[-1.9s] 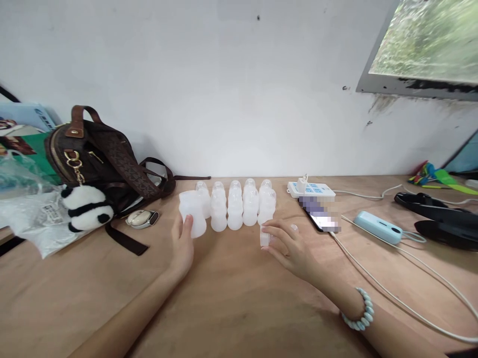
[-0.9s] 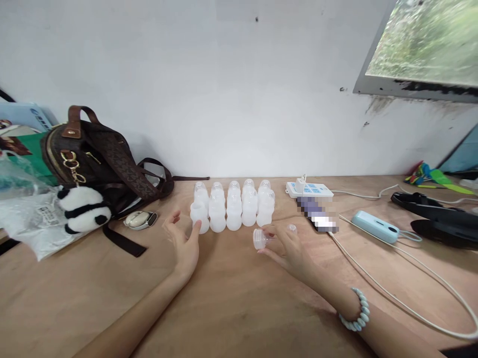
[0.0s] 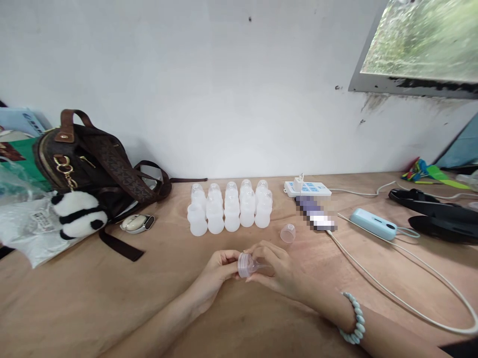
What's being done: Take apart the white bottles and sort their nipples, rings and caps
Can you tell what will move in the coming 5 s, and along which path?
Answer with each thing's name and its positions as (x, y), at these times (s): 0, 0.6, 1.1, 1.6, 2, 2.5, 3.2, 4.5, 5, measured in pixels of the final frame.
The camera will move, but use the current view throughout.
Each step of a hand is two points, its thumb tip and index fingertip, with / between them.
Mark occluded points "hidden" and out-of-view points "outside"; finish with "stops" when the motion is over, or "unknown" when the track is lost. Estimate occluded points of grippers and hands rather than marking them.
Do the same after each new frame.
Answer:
white plastic baby bottle: (199, 199) (199, 199) (199, 199) (194, 196) (237, 233) (227, 259) (235, 258) (233, 264) (234, 264)
translucent screw ring: (243, 265) (271, 230) (269, 259) (266, 265) stops
translucent screw ring: hidden hidden hidden hidden (254, 233) (243, 248) (250, 255) (250, 260) (252, 261)
clear silicone nipple: (253, 265) (242, 261) (240, 270) stops
clear silicone nipple: hidden hidden hidden hidden hidden (252, 242) (261, 255) (261, 260) (262, 262)
clear dome bottle cap: (197, 189) (197, 189) (197, 189) (190, 181) (263, 232) (288, 228) stops
left hand: (252, 266)/(253, 269) (243, 259)/(240, 265) (215, 221)/(218, 219) (195, 180)/(191, 175) (247, 238)/(254, 219) (228, 271)/(232, 253) (235, 254)/(240, 250) (225, 250)/(237, 246) (226, 252)/(237, 248)
right hand: (248, 278)/(247, 263) (272, 238)/(266, 228) (267, 250)/(260, 241) (268, 237)/(265, 236) (261, 249)/(258, 229) (295, 222)/(295, 221) (262, 246)/(257, 240) (246, 271)/(246, 250) (244, 283)/(245, 245)

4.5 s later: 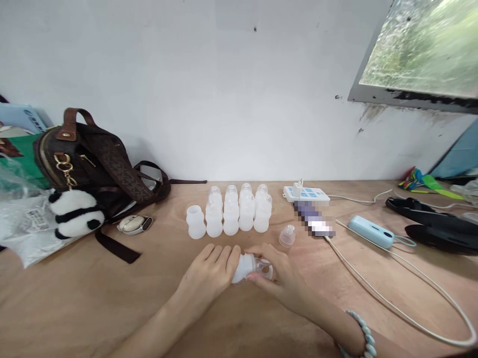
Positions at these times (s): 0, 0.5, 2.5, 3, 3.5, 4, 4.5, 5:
white plastic baby bottle: (233, 268) (234, 268) (199, 202) stops
translucent screw ring: (249, 265) (251, 266) (259, 251) (250, 261) (246, 273) (252, 269) (276, 228) (272, 258)
clear silicone nipple: (261, 266) (261, 267) (269, 252) (259, 262) (257, 272) (263, 265) (226, 244) (222, 275)
right hand: (245, 276)/(245, 255) (243, 288)/(245, 250) (262, 256)/(253, 244) (257, 271)/(253, 260) (254, 282)/(248, 270) (252, 287)/(251, 260) (276, 236)/(274, 221) (280, 256)/(261, 256)

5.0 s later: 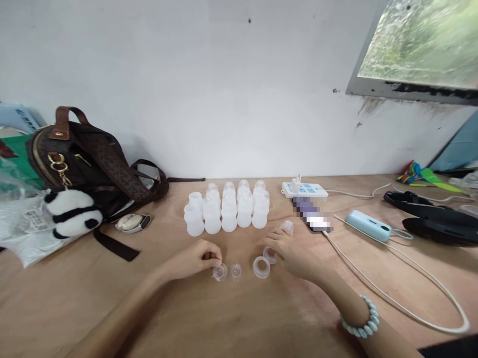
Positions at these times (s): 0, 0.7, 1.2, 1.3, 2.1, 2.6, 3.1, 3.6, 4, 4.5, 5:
white plastic baby bottle: (212, 219) (210, 218) (217, 236) (222, 240) (206, 253) (234, 258) (226, 257) (228, 259) (226, 257) (227, 256) (220, 243)
translucent screw ring: (261, 266) (261, 266) (261, 266) (261, 266) (261, 266) (261, 266) (261, 266) (261, 266) (261, 266) (261, 266) (267, 284)
translucent screw ring: hidden hidden (237, 224) (243, 230) (229, 237) (254, 254) (249, 249) (253, 253) (250, 250) (253, 259) (265, 352)
clear silicone nipple: hidden hidden hidden hidden (239, 230) (264, 252) (258, 247) (258, 247) (258, 248) (263, 285) (271, 337)
clear dome bottle cap: (211, 201) (209, 200) (242, 221) (251, 227) (283, 226) stops
left hand: (224, 264)/(219, 272) (222, 241)/(223, 247) (224, 244)/(214, 227) (227, 250)/(221, 232) (212, 259)/(207, 242) (235, 269)/(237, 249) (227, 265)/(231, 245) (227, 264)/(232, 249) (226, 261)/(230, 248) (226, 261)/(229, 246) (222, 249)/(218, 232)
right hand: (277, 251)/(259, 252) (222, 210)/(208, 200) (236, 226)/(233, 217) (247, 232)/(246, 221) (280, 213)/(289, 212) (248, 253)/(254, 254) (251, 256)/(248, 233) (255, 248)/(247, 243) (252, 255)/(249, 241) (251, 256)/(250, 241) (252, 310)/(254, 280)

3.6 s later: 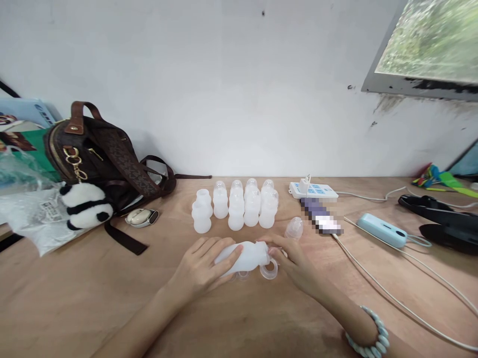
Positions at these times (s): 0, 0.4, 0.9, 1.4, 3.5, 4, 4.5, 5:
white plastic baby bottle: (238, 258) (235, 256) (236, 254) (228, 241) (220, 232) (220, 228) (219, 216) (220, 216)
translucent screw ring: (269, 268) (269, 268) (269, 268) (276, 286) stops
translucent screw ring: (262, 253) (259, 250) (262, 260) (275, 356) hidden (280, 240) (280, 243) (271, 247)
clear silicone nipple: (267, 248) (267, 248) (273, 287) (281, 341) hidden (280, 239) (281, 241) (277, 241)
left hand: (235, 263)/(240, 248) (234, 260)/(238, 246) (234, 260)/(237, 244) (229, 248)/(226, 230) (221, 237)/(210, 243) (218, 243)/(224, 249) (221, 239)/(227, 233) (240, 255)/(243, 250)
right hand: (264, 248)/(255, 242) (260, 255)/(258, 240) (260, 256)/(258, 240) (261, 311)/(262, 281) unknown

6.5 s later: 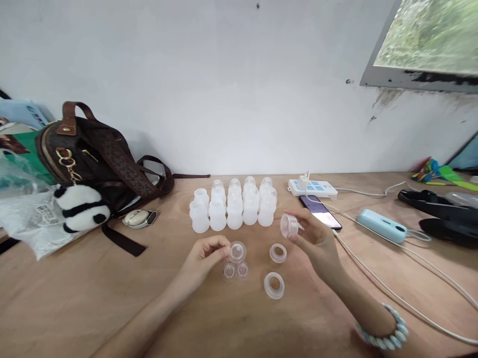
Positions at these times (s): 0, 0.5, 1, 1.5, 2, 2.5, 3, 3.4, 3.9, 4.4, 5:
white plastic baby bottle: (218, 193) (218, 193) (218, 193) (218, 193) (218, 193) (214, 164) (238, 243) (257, 260) (215, 241) (227, 245) (234, 259)
translucent screw ring: (278, 253) (279, 255) (280, 256) (283, 268) (284, 272) stops
translucent screw ring: (288, 226) (263, 262) (264, 266) stops
translucent screw ring: hidden hidden hidden hidden hidden (217, 147) (268, 249) (271, 255) (226, 228) (244, 244) (255, 257)
clear silicone nipple: (237, 252) (212, 264) (217, 286) stops
clear silicone nipple: hidden hidden hidden hidden hidden hidden hidden (281, 250) (234, 220) (254, 242) (260, 249)
clear dome bottle cap: (217, 185) (217, 185) (217, 185) (217, 185) (217, 185) (218, 139) (279, 248) (289, 247) (301, 246) stops
left hand: (234, 247)/(228, 260) (212, 255)/(205, 265) (217, 277)/(214, 279) (222, 264)/(214, 273) (214, 190)/(213, 179) (225, 159)/(225, 139) (260, 245)/(265, 240) (269, 281)/(261, 272) (229, 247)/(224, 228) (225, 247)/(240, 234) (243, 275)/(245, 239)
right hand: (284, 234)/(283, 217) (270, 267)/(253, 261) (274, 262)/(274, 267) (287, 265)/(280, 266) (283, 247)/(281, 253) (284, 240)/(283, 243) (271, 246)/(275, 248) (288, 248)/(281, 240) (305, 242)/(307, 235) (260, 254)/(260, 243) (255, 265)/(244, 250)

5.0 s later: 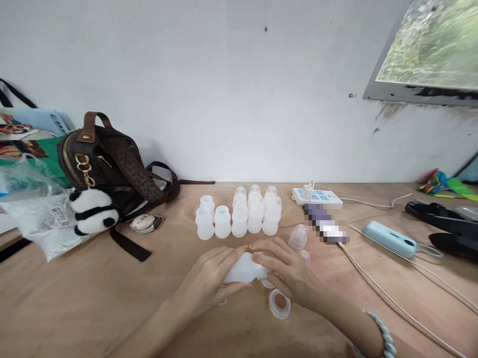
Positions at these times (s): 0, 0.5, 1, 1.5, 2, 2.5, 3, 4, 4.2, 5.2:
white plastic baby bottle: (222, 222) (222, 222) (222, 222) (222, 222) (222, 222) (224, 203) stops
white plastic baby bottle: (241, 268) (244, 268) (228, 284) (220, 243) (223, 236) (222, 223) stops
translucent screw ring: (261, 266) (262, 265) (268, 274) (272, 250) (271, 249) (269, 251) (255, 264) (283, 233) (287, 225) (278, 262)
clear silicone nipple: (266, 259) (272, 265) hidden hidden hidden hidden (264, 266) (239, 246) (234, 243) (226, 304)
left hand: (250, 285)/(252, 248) (245, 276)/(252, 248) (236, 287)/(246, 289) (228, 248)/(222, 237) (225, 259)/(220, 266) (224, 247)/(231, 243) (250, 259)/(254, 266) (236, 246)/(233, 257) (232, 241)/(230, 252) (233, 296)/(224, 305)
right hand: (261, 275)/(251, 259) (255, 279)/(253, 252) (269, 277)/(266, 291) (282, 253)/(267, 253) (279, 253)/(266, 251) (279, 256)/(261, 252) (260, 273)/(256, 263) (285, 240)/(279, 229) (288, 228)/(284, 220) (288, 255)/(266, 251)

